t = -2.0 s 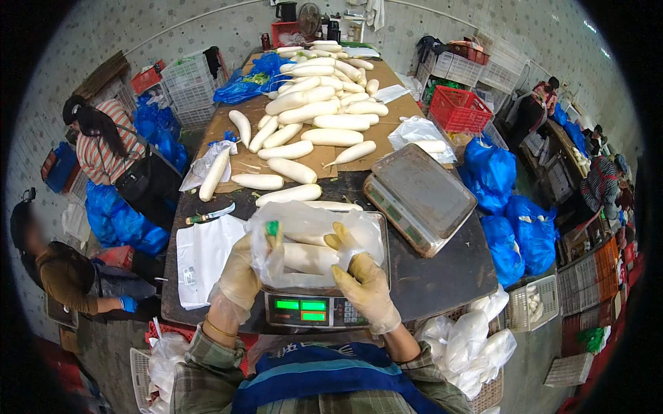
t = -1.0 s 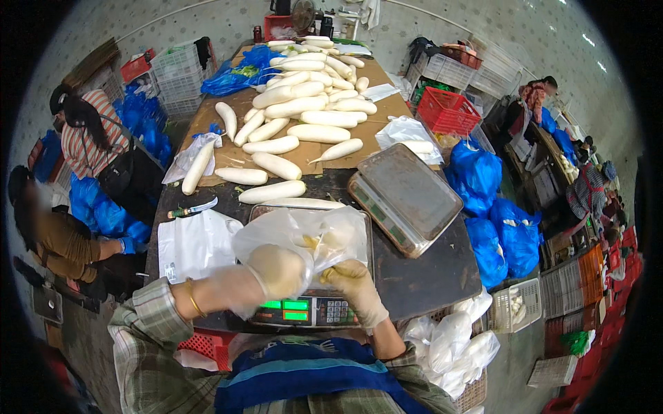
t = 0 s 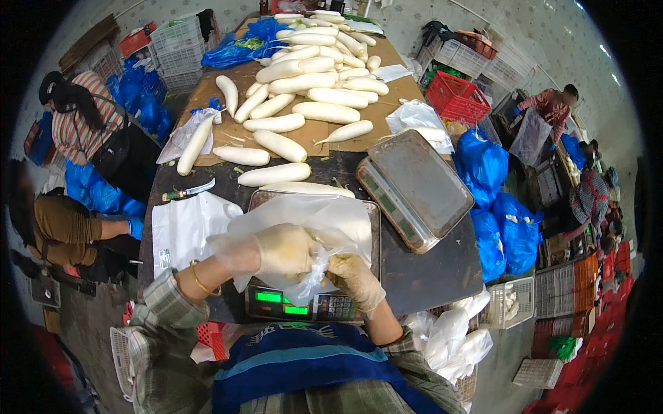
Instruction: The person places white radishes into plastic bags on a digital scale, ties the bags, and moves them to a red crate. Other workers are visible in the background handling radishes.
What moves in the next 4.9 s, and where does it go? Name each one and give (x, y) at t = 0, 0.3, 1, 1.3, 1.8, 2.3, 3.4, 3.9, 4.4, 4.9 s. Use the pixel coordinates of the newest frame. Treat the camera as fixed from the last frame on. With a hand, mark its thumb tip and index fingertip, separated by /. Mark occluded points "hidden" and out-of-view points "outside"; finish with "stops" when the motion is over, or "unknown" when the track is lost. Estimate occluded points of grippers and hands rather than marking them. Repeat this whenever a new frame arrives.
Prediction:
clear plastic bag of radishes: (306, 236) (311, 236) (321, 238) (309, 227) (312, 229) (306, 228) (311, 227) (315, 228) (313, 231) (311, 236)
left hand: (308, 269)/(308, 263) (294, 241)/(287, 250) (282, 189)/(310, 197) (303, 243)/(324, 250) (304, 226)/(308, 250) (305, 230)/(306, 245) (302, 231)/(307, 224) (318, 241)/(318, 235) (332, 205)/(327, 217) (305, 231)/(303, 190)
right hand: (322, 258)/(309, 258) (318, 280)/(315, 273) (331, 301)/(322, 293) (360, 264)/(326, 246) (316, 259)/(316, 253) (332, 247)/(327, 252) (316, 256)/(316, 252) (323, 258)/(327, 259) (306, 271)/(313, 262) (333, 271)/(332, 271)

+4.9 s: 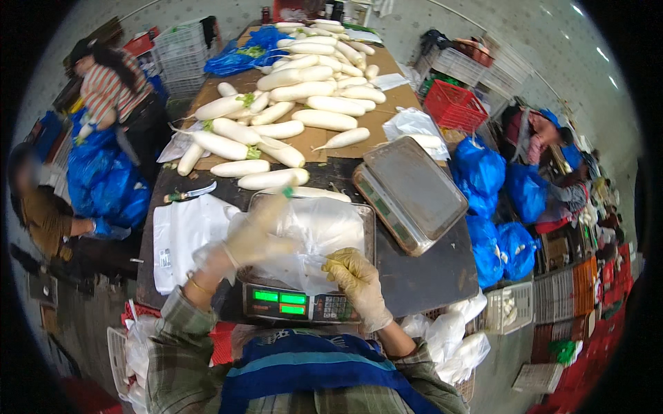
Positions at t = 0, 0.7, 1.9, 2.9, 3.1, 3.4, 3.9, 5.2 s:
clear plastic bag of radishes: (306, 238) (246, 332) (170, 360) stops
clear plastic bag: hidden hidden (148, 306) (198, 225) (234, 214) (263, 235) (292, 231) (272, 224)
left hand: (299, 232)/(297, 193) (218, 345)/(210, 333) (164, 386)/(198, 338) (201, 260)/(195, 254) (234, 278)/(231, 262) (231, 264)/(222, 253) (247, 229)/(262, 229) (285, 249)/(283, 239)
right hand: (326, 270)/(325, 270) (316, 310)/(320, 235) (236, 364)/(237, 348) (246, 270)/(241, 266) (235, 242)/(235, 238) (283, 217)/(280, 214) (337, 193)/(339, 184) (284, 252)/(295, 245)

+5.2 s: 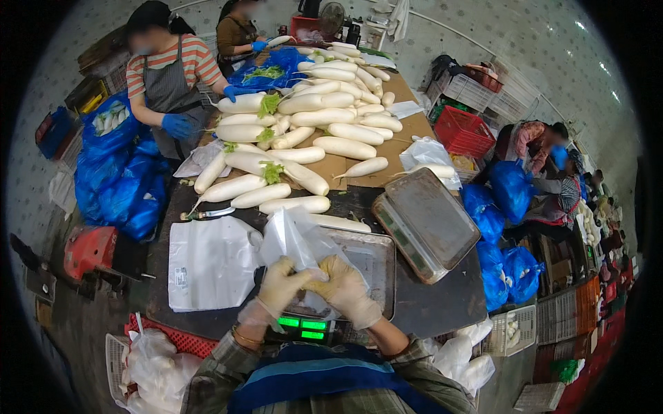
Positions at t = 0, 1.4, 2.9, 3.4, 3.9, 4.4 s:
clear plastic bag: (300, 252) (331, 273) (320, 274) (332, 275) (329, 267) (328, 263)
thick white radish: (344, 147) (344, 147) (356, 229) (321, 250) stops
thick white radish: (306, 178) (306, 178) (306, 178) (306, 178) (322, 176) (319, 280)
left hand: (311, 275)/(308, 265) (286, 275)/(295, 258) (287, 262)/(292, 246) (293, 275)/(289, 264) (284, 276)/(279, 263) (279, 268)/(280, 248)
right hand: (311, 279)/(322, 272) (326, 247)/(315, 246) (342, 253)/(337, 198) (307, 205)/(300, 206) (328, 177)/(334, 171) (344, 296)/(329, 267)

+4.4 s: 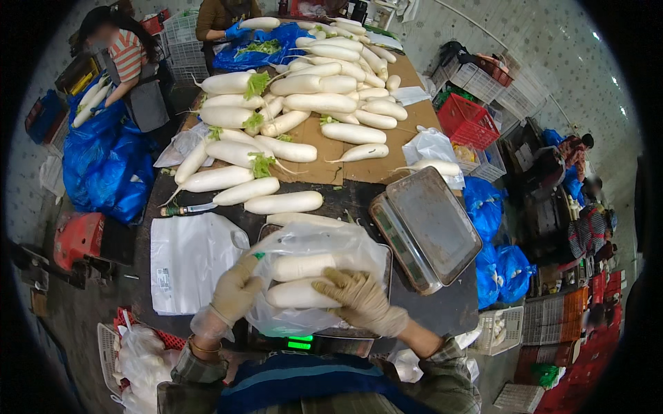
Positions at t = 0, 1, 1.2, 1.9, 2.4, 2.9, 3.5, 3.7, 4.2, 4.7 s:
clear plastic bag: (316, 274) (312, 269) (314, 266) (308, 277) (306, 278) (318, 267) (323, 284) (329, 290) (332, 290) (325, 291)
small tapered white radish: (365, 152) (368, 159) (377, 151) (378, 307) (305, 278) (315, 287) (315, 287) (315, 287) hidden hidden
left hand: (263, 279)/(264, 255) (254, 277)/(258, 261) (242, 282)/(245, 259) (241, 318)/(224, 282) (244, 285)/(241, 274) (237, 300)/(225, 285) (244, 297)/(250, 274) (261, 297)/(267, 275) (266, 284)/(310, 263) (301, 338)/(323, 319)
right hand: (333, 309)/(317, 281) (338, 174)/(337, 170) (403, 134)/(397, 134) (477, 229)/(462, 236) (369, 254)/(367, 243) (368, 284)/(377, 273) (457, 289)/(458, 284) (416, 296)/(446, 278) (413, 294)/(405, 249) (340, 307)/(339, 307)

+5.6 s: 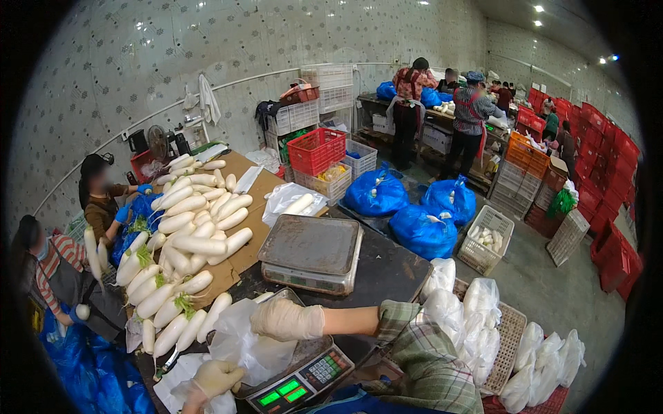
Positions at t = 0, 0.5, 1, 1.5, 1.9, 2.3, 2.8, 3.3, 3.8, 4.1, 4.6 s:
clear plastic bag: (252, 339) (249, 344) (253, 341) (244, 339) (242, 355) outside hidden hidden hidden hidden hidden
clear plastic bag: hidden hidden hidden hidden hidden (199, 394) (199, 394) (199, 394) (199, 394) (199, 394) (212, 370)
left hand: (244, 374)/(242, 381) (180, 351)/(209, 339) (224, 364)/(241, 365) (165, 335)/(196, 340) (263, 350)/(250, 338) outside unknown
right hand: (267, 330)/(267, 324) (258, 343)/(245, 349) (227, 352)/(219, 349) (258, 376)/(256, 371) (264, 342)/(256, 344) (212, 356)/(204, 344) (207, 384)/(211, 384) (224, 398)/(224, 400) (244, 387)/(239, 390) (240, 400)/(232, 402) (214, 371)/(209, 370)

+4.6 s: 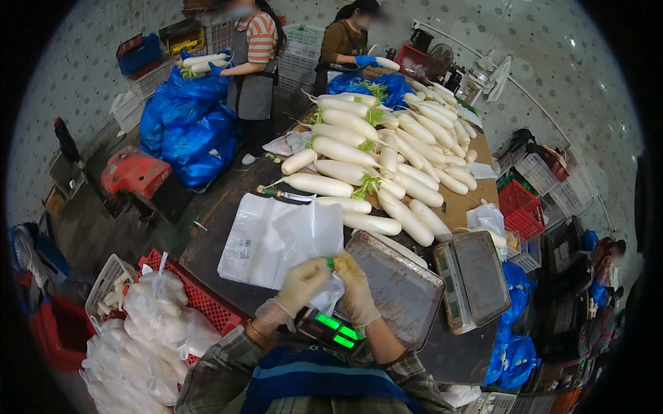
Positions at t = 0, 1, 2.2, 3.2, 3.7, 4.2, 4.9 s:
clear plastic bag: (319, 248) (369, 267) (344, 268) (369, 267) (363, 293) (369, 288) (395, 270)
smooth white radish: (430, 220) (430, 220) (430, 220) (430, 220) (430, 220) (417, 216) (383, 282)
left hand: (316, 265)/(321, 259) (327, 250)/(343, 254) (380, 289)/(377, 282) (341, 253)/(344, 237) (303, 280)/(322, 273) (307, 282)/(324, 267) (333, 266)/(353, 246)
right hand: (337, 262)/(329, 253) (410, 254)/(405, 249) (377, 281)/(384, 279) (431, 277)/(442, 257) (415, 238)/(406, 233) (423, 230)/(423, 214) (394, 300)/(398, 251)

